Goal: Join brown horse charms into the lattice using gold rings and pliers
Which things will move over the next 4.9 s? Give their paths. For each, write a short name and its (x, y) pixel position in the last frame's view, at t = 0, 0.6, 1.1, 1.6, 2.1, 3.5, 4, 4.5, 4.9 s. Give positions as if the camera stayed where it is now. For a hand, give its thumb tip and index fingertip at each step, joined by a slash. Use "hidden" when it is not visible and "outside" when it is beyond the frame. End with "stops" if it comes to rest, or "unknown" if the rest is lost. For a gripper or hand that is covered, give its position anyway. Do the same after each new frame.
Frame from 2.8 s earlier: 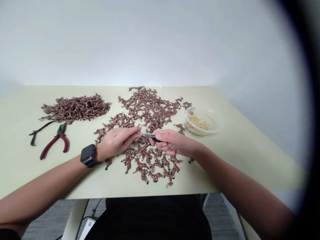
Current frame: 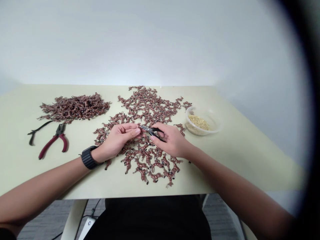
black-handled pliers: (152, 131) (148, 132) (152, 127) (150, 131) (148, 133) (151, 132) (150, 138) (153, 130) (152, 132)
left hand: (140, 132)/(142, 131) (139, 133)/(138, 126) (140, 133)/(140, 126) (139, 131)/(140, 131) (138, 133)/(137, 127) (140, 130)/(140, 133) (136, 134)/(139, 127) (142, 131)/(141, 129) (141, 131)/(141, 130)
right hand: (152, 138)/(153, 135) (148, 135)/(148, 141) (153, 131)/(153, 136) (150, 139)/(151, 136) (149, 135)/(150, 142) (151, 138)/(155, 138) (150, 133)/(150, 144) (150, 135)/(154, 137) (150, 137)/(153, 137)

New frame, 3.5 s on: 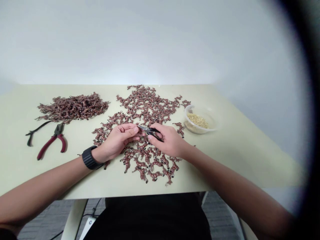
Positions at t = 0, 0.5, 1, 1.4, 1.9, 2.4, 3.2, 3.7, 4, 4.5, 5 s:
brown horse charm: (135, 129) (136, 128) (137, 127) (137, 127) (136, 128) (136, 128) (135, 127) (135, 125) (136, 125) (136, 128) (131, 120)
left hand: (138, 129)/(139, 132) (135, 133)/(137, 126) (141, 131)/(140, 128) (140, 131)/(139, 129) (139, 131)/(139, 129) (133, 132)/(141, 127) (139, 130)/(139, 129) (135, 132)/(139, 125) (138, 129)/(139, 124) (139, 131)/(139, 127) (135, 124)/(135, 118)
right hand: (150, 137)/(154, 137) (149, 132)/(149, 143) (149, 134)/(153, 136) (149, 136)/(151, 136) (149, 136)/(152, 137) (150, 131)/(149, 142) (149, 137)/(150, 136) (151, 129)/(150, 142) (149, 135)/(150, 135) (149, 137)/(150, 136) (152, 129)/(151, 134)

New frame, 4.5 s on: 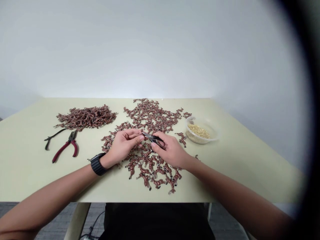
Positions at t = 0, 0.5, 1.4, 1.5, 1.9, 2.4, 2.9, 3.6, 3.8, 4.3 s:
black-handled pliers: (154, 139) (153, 133) (158, 145) stops
brown horse charm: (142, 135) (137, 128) hidden hidden hidden (129, 127) (129, 126) (129, 124) (130, 124) (141, 137)
small gold ring: hidden hidden hidden hidden hidden hidden hidden hidden (187, 115) (164, 130)
left hand: (144, 138)/(144, 135) (140, 132)/(140, 127) (137, 137)/(140, 128) (138, 137)/(140, 130) (135, 133)/(136, 132) (133, 126)/(133, 126) (132, 126)/(132, 125) (131, 125)/(132, 123) (133, 126)/(135, 123) (143, 133)/(143, 135)
right hand: (153, 144)/(154, 144) (156, 137)/(155, 142) (150, 151)/(152, 140) (149, 153)/(150, 140) (188, 118)/(185, 119) (191, 129)/(191, 131) (191, 128)/(191, 129) (189, 122)/(189, 124) (187, 116)/(187, 119) (165, 131)/(164, 135)

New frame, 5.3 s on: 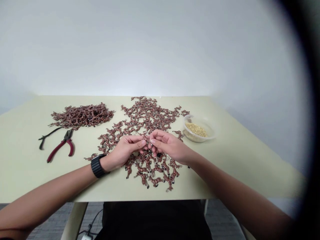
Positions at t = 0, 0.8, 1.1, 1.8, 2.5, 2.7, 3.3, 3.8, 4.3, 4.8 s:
left hand: (147, 143)/(150, 145) (148, 140)/(147, 140) (150, 145)/(149, 143) (149, 149)/(149, 146) (150, 151)/(150, 149) (150, 146)/(152, 149) (147, 145)/(149, 142) stops
right hand: (151, 141)/(152, 144) (152, 139)/(151, 140) (151, 140)/(150, 140) (151, 142)/(149, 143) (150, 147)/(151, 145) (150, 146)/(149, 136) (156, 137)/(155, 134) (189, 126)/(189, 127) (188, 124)/(189, 125) (188, 122)/(190, 124)

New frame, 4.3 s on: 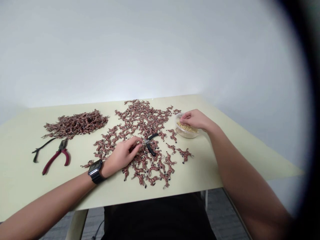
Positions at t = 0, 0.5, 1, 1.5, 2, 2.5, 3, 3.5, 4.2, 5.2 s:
right hand: (181, 122)/(182, 123) (180, 121)/(182, 123) (149, 136)/(150, 139) (147, 140)/(147, 141) (147, 140)/(147, 142) (148, 142)/(144, 142) (148, 140)/(145, 141) (147, 141)/(146, 142) (148, 145)/(146, 146) (148, 142)/(145, 143)

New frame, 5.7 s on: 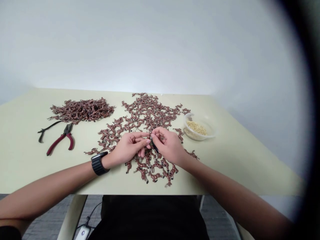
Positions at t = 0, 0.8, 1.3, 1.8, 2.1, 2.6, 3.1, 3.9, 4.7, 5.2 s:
black-handled pliers: (154, 144) (154, 144) (154, 144) (154, 144) (154, 144) (156, 137) (162, 119) (154, 124) (147, 129) (145, 129)
brown horse charm: (150, 138) (149, 137) (148, 134) (145, 132) hidden hidden hidden hidden hidden hidden
left hand: (150, 141)/(152, 136) (149, 140)/(153, 139) (148, 141)/(149, 133) (144, 136)/(146, 128) (146, 138)/(148, 128) (143, 136)/(146, 127) (144, 139)/(149, 129) (147, 144)/(155, 137) (148, 145)/(155, 137) (146, 143)/(152, 136)
right hand: (153, 136)/(153, 139) (154, 137)/(152, 139) (151, 133)/(150, 135) (118, 172)/(108, 147) (114, 177)/(104, 157) (154, 146)/(166, 150) (168, 115)/(172, 126) (164, 118)/(166, 129) (158, 124)/(151, 126) (148, 149)/(147, 119)

